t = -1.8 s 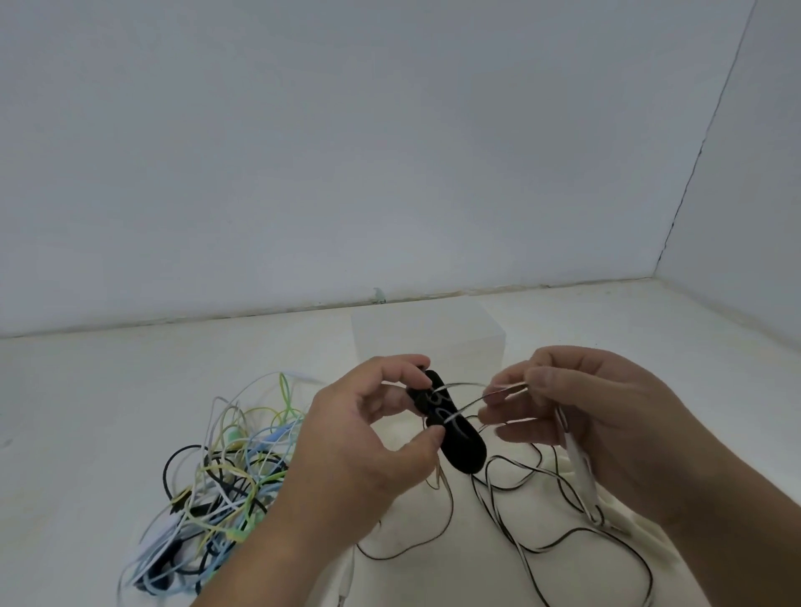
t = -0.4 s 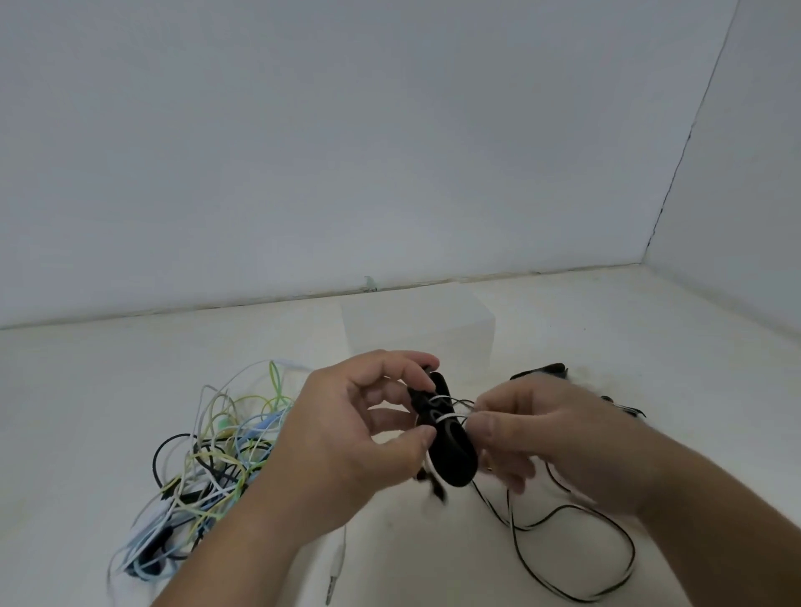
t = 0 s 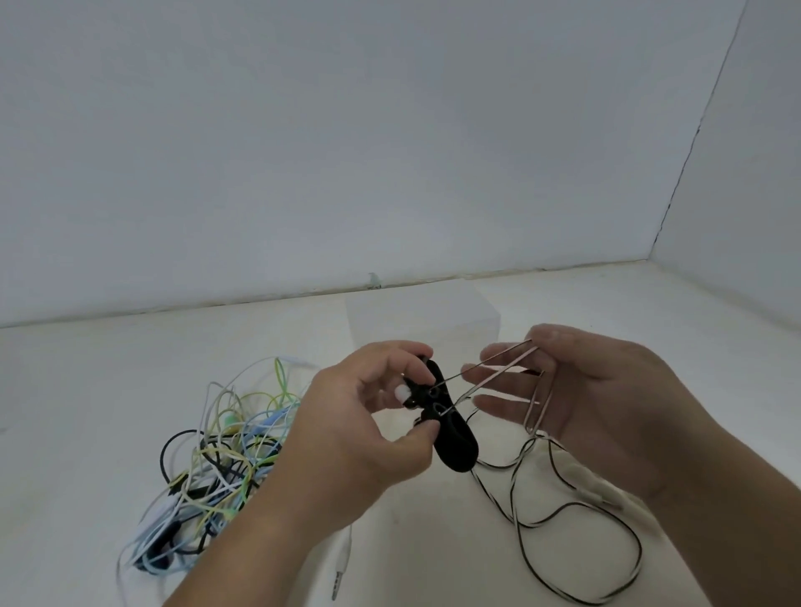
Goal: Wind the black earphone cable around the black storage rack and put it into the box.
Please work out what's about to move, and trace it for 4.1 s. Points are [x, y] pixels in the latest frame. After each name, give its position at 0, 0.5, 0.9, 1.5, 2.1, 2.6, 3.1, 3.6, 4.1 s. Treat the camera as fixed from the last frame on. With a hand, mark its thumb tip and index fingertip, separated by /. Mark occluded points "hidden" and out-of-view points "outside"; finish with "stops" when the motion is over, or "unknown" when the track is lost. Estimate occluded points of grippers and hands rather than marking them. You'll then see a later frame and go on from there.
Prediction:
black cable winder rack: [442, 414] [437, 387] [431, 376] [429, 387] [443, 423] [492, 459] [422, 379] stops
black-and-white earphone cable: [526, 463] [523, 450] [523, 446] [523, 446] [523, 452] [534, 460] [502, 492] [511, 510] [471, 402]
left hand: [438, 430]/[439, 384] [426, 413]/[434, 352] [415, 358]/[420, 349] [421, 381]/[432, 369] [441, 412]/[455, 403] [492, 460]/[503, 427] [434, 375]/[420, 356] [412, 370]/[423, 354] [414, 373]/[426, 359]
right hand: [524, 337]/[519, 365] [520, 337]/[550, 374] [522, 332]/[541, 361] [513, 350]/[478, 371] [518, 348]/[527, 385] [504, 356]/[519, 394] [450, 434]/[451, 484] [457, 442]/[492, 488] [456, 456]/[491, 495]

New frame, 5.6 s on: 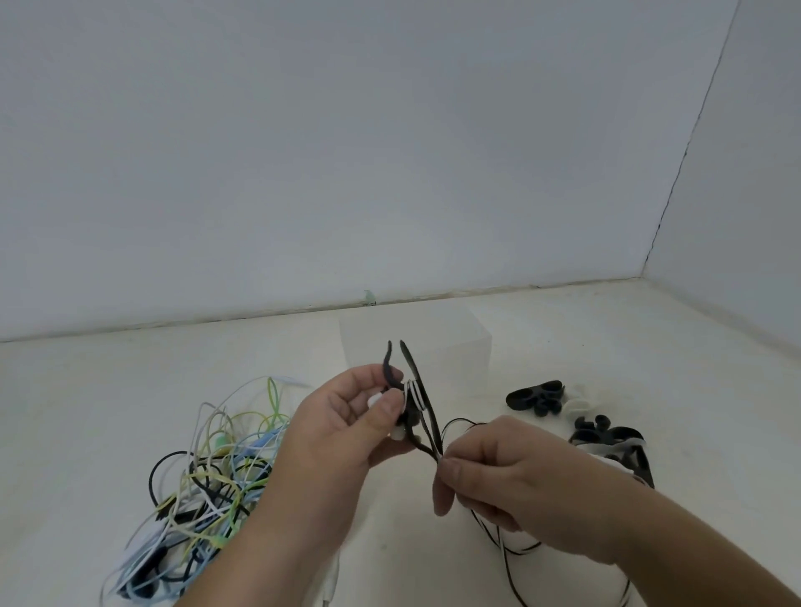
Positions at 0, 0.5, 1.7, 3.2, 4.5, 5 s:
black cable winder rack: [412, 402] [445, 454] [415, 409] [434, 415] [465, 474] [465, 463]
black-and-white earphone cable: [488, 523] [501, 486] [484, 524] [474, 504] [509, 490] [498, 488]
left hand: [403, 402]/[407, 383] [441, 456]/[449, 430] [406, 401]/[417, 390] [425, 416]/[428, 394] [465, 466]/[478, 434] [463, 449]/[472, 423]
right hand: [432, 460]/[439, 511] [484, 401]/[487, 423] [441, 465]/[463, 526] [442, 435]/[446, 481] [478, 381]/[486, 413] [470, 382]/[471, 421]

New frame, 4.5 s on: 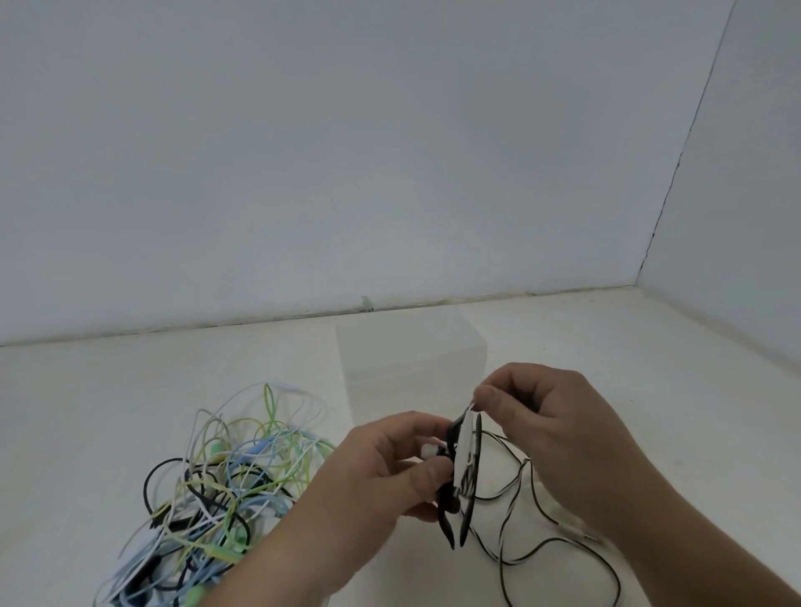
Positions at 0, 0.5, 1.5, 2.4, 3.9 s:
black cable winder rack: [459, 482] [460, 471] [410, 426] [460, 492] [441, 461]
black-and-white earphone cable: [503, 498] [492, 496] [439, 460] [488, 482] [464, 484]
left hand: [460, 474]/[473, 442] [458, 457]/[467, 430] [407, 418]/[410, 407] [463, 486]/[472, 460] [436, 455]/[446, 436]
right hand: [474, 389]/[480, 421] [466, 390]/[466, 429] [430, 478]/[439, 506] [480, 387]/[479, 415] [460, 419]/[473, 450]

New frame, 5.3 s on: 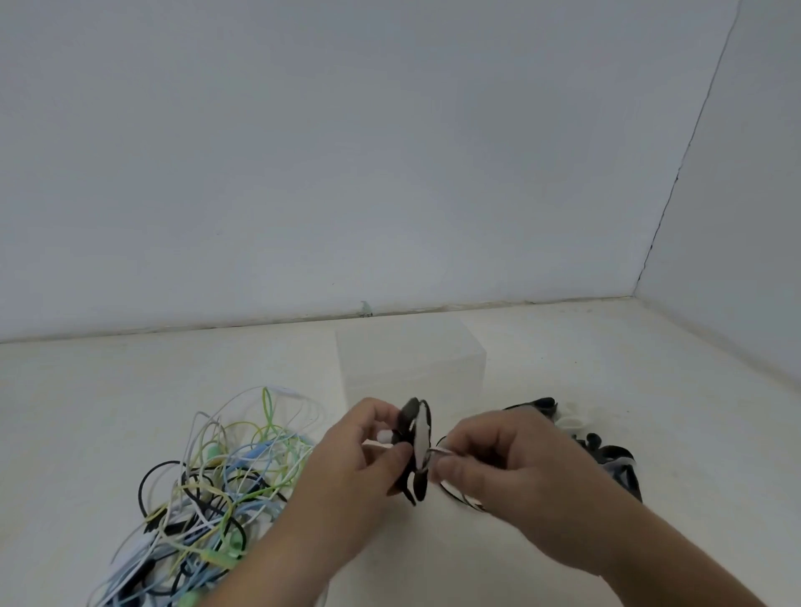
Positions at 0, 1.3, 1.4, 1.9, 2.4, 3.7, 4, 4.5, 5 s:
black cable winder rack: [414, 451] [417, 430] [409, 423] [410, 429] [433, 464] [448, 488] [461, 506] [429, 429] [409, 431]
black-and-white earphone cable: [434, 457] [418, 421] [410, 417] [414, 429] [451, 458] [464, 476] [475, 488] [430, 423] [412, 424]
left hand: [406, 449]/[416, 438] [425, 431]/[430, 417] [402, 419]/[418, 410] [405, 423]/[410, 417] [430, 451]/[431, 438] [439, 467]/[446, 458] [464, 483]/[468, 470] [419, 424]/[430, 409] [401, 428]/[407, 419]
right hand: [430, 464]/[444, 487] [425, 493]/[419, 526] [427, 501]/[417, 528] [428, 483]/[436, 533] [488, 408]/[478, 438] [485, 396]/[501, 439] [479, 400]/[487, 442] [442, 451]/[446, 495] [438, 470]/[443, 510]

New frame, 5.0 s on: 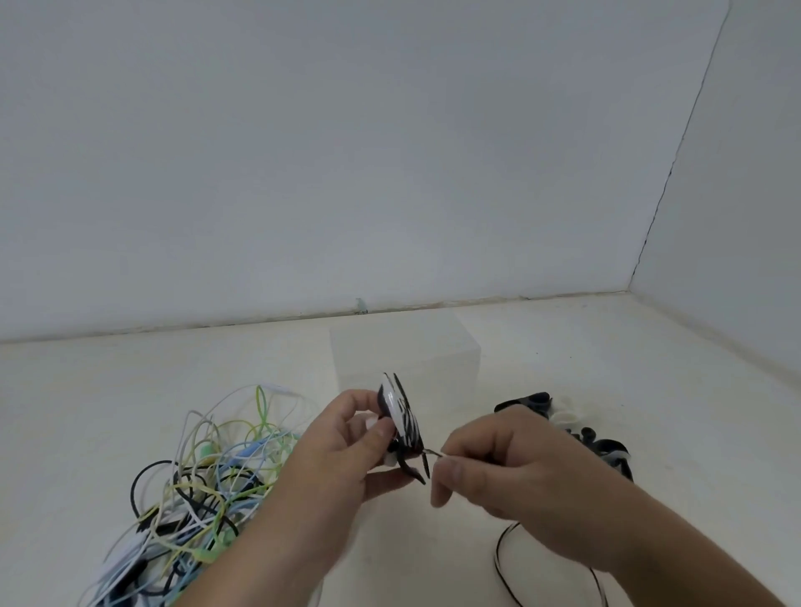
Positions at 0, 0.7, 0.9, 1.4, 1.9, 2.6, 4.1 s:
black cable winder rack: [403, 427] [450, 481] [418, 428] [398, 424] [424, 458] [418, 453] [395, 417]
black-and-white earphone cable: [405, 421] [453, 467] [418, 418] [395, 414] [434, 452] [428, 454] [394, 410]
left hand: [395, 424]/[400, 415] [451, 472]/[455, 447] [413, 423]/[416, 407] [389, 419]/[404, 415] [422, 451]/[427, 436] [410, 443]/[419, 442] [387, 414]/[404, 411]
right hand: [430, 465]/[436, 506] [449, 417]/[470, 467] [433, 468]/[440, 512] [426, 478]/[444, 525] [461, 429]/[459, 460] [500, 454]/[512, 472] [432, 471]/[434, 507]

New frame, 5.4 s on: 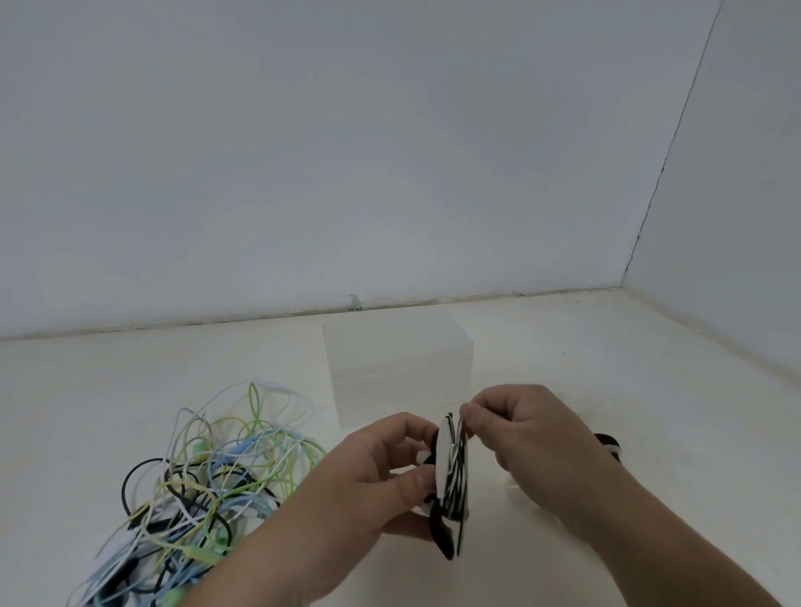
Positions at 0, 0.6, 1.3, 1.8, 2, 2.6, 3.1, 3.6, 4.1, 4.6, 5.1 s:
black cable winder rack: [448, 488] [398, 414] [400, 437] [415, 435] [414, 444] [422, 471] [422, 441] [422, 440] [422, 431] [427, 438] [425, 439]
black-and-white earphone cable: [453, 472] [400, 404] [413, 432] [425, 444] [430, 450] [445, 486] [422, 442] [413, 442] [413, 432] [418, 438] [419, 444]
left hand: [451, 475]/[455, 452] [388, 414]/[395, 404] [405, 430]/[393, 418] [429, 460]/[440, 422] [415, 461]/[434, 429] [441, 468]/[462, 458] [414, 438]/[438, 421] [420, 457]/[418, 435] [415, 439]/[418, 432] [410, 445]/[415, 438] [409, 428]/[400, 440]
right hand: [458, 405]/[464, 448] [419, 476]/[403, 510] [420, 461]/[431, 489] [427, 430]/[455, 457] [435, 414]/[457, 455] [423, 429]/[471, 461] [420, 429]/[423, 413] [421, 439]/[413, 425] [415, 441]/[408, 402] [417, 445]/[413, 426] [419, 446]/[414, 425]

